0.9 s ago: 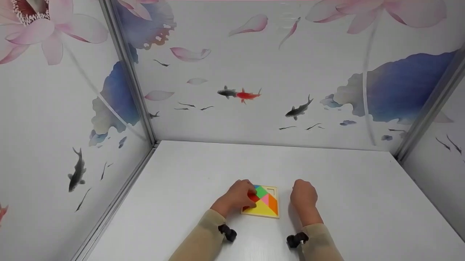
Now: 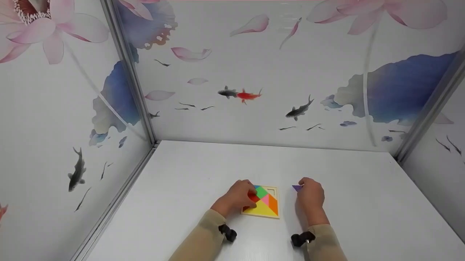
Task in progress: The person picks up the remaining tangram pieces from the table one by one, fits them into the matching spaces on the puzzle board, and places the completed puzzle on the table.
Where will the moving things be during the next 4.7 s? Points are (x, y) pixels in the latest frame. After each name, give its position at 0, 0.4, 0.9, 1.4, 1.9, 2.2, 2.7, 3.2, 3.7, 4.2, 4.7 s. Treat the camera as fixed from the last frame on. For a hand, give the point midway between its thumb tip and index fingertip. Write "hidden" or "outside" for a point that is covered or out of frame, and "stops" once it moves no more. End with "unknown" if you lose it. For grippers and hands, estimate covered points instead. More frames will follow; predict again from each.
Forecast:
purple triangular tangram piece: (298, 188) (295, 187) (290, 187) (281, 188) (278, 193) (277, 194) stops
right hand: (305, 187) (301, 185) (295, 182) (287, 185) (282, 189) (281, 190) (281, 192) stops

